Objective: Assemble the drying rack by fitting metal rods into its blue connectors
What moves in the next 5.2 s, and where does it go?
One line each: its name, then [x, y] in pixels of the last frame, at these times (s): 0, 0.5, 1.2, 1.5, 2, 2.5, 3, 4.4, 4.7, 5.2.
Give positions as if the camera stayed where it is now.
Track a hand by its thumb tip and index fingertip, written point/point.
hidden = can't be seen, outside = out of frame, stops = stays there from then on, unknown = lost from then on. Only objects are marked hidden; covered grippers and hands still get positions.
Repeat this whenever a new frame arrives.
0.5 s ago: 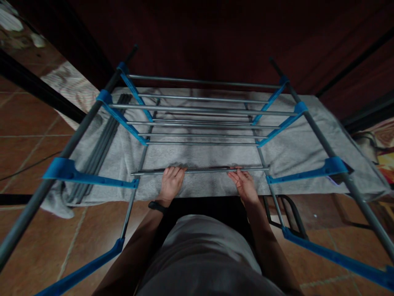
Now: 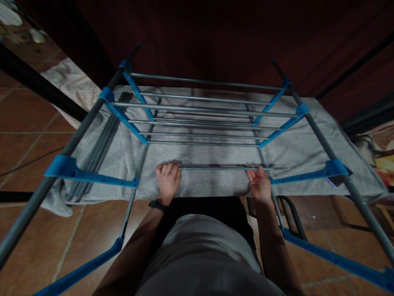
grey metal rod: [223, 169] [222, 167] [211, 166] [206, 163] [183, 161] [163, 120] [228, 139] [207, 171] [212, 170] [205, 171]
left hand: [179, 170]/[182, 166] [170, 168]/[173, 163] [160, 165]/[140, 158] [166, 164]/[155, 155] [194, 164]/[200, 157] [171, 119]/[182, 110] [251, 148]/[252, 133] [201, 174]/[207, 171] [189, 173]/[191, 169] [184, 174]/[185, 171]
right hand: [260, 167]/[259, 169] [258, 167]/[257, 168] [246, 166]/[246, 166] [243, 164]/[244, 164] [233, 162]/[233, 163] [229, 165]/[228, 166] [231, 167]/[230, 167] [246, 168]/[245, 169] [251, 168]/[250, 169] [245, 168]/[246, 169]

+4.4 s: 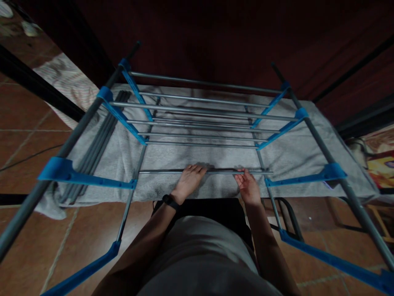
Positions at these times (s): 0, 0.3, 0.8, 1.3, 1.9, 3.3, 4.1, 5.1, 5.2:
grey metal rod: [206, 173] [211, 172] [204, 172] [204, 172] [205, 173] [204, 178] [207, 180] [200, 187] [201, 186]
left hand: [201, 175]/[206, 173] [188, 175]/[191, 170] [183, 176]/[184, 172] [183, 176]/[185, 171] [184, 177]/[185, 173] [183, 182]/[186, 177] [187, 186]/[189, 182] [187, 191]/[189, 187] [189, 191]/[190, 187]
right hand: [245, 170]/[244, 171] [250, 170]/[249, 171] [245, 170]/[245, 171] [243, 171]/[244, 171] [244, 172]/[245, 174] [244, 177]/[244, 178] [247, 178]/[247, 178] [240, 184]/[239, 184] [241, 185]/[240, 184]

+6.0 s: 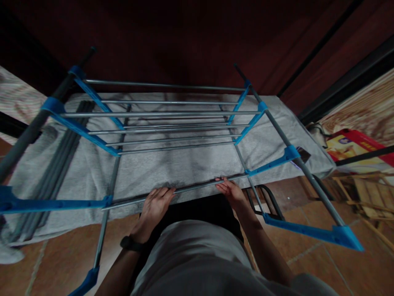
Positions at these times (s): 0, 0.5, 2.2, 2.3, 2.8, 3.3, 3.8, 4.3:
grey metal rod: [185, 189] [184, 189] [115, 227] [78, 247] [97, 239] [147, 211] [155, 200] [168, 194]
left hand: [175, 196]/[176, 191] [175, 195]/[176, 191] [177, 198]/[178, 193] [177, 198]/[179, 192] [165, 203]/[167, 195] [82, 207]/[96, 200] [76, 200]/[102, 201] [71, 198]/[97, 202]

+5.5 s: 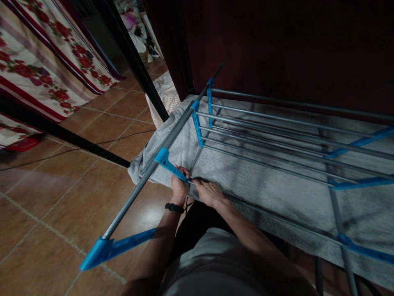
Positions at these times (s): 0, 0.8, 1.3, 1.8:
grey metal rod: [252, 209] [383, 252] hidden hidden
drying rack frame with blue connectors: [257, 156] [260, 154] [262, 153] [263, 141]
right hand: [199, 188]/[191, 182] [284, 214]/[277, 206] [357, 239]/[365, 238] [358, 213]/[347, 207]

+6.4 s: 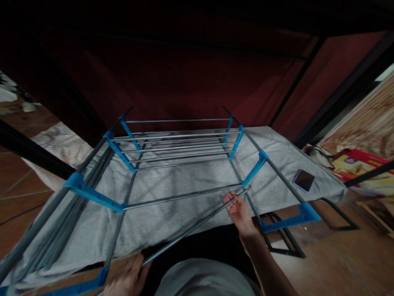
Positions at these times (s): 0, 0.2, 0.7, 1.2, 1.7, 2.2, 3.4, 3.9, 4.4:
grey metal rod: [196, 225] [193, 226] [192, 222] [198, 210] [201, 208] [197, 209] [177, 210] [164, 212] [166, 200]
left hand: [147, 261]/[146, 257] [160, 248]/[158, 246] [197, 225]/[197, 222] [183, 218]/[186, 216] [174, 216]/[178, 216] [136, 232]/[142, 226] [111, 221]/[86, 210] [162, 209]/[156, 201] [188, 202]/[188, 192]
right hand: [232, 196]/[234, 195] [239, 194]/[241, 195] [226, 204]/[226, 202] [218, 202]/[217, 202] [210, 205]/[211, 204] [228, 197]/[228, 196] [241, 196]/[243, 194] [235, 202]/[237, 198] [227, 205]/[225, 203]

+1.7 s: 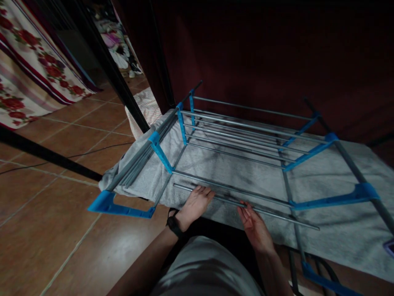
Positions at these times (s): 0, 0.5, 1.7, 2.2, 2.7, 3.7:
grey metal rod: [238, 204] [232, 203] [217, 195] [205, 190] [209, 181] [250, 187]
left hand: [210, 197]/[213, 198] [178, 193]/[182, 190] [171, 178]/[158, 161] [208, 189]/[203, 179] [237, 197]/[237, 186] [233, 198]/[241, 189]
right hand: [248, 207]/[248, 206] [273, 209]/[271, 208] [288, 217]/[291, 215] [278, 219]/[280, 215] [266, 217]/[263, 212] [251, 211]/[246, 206]

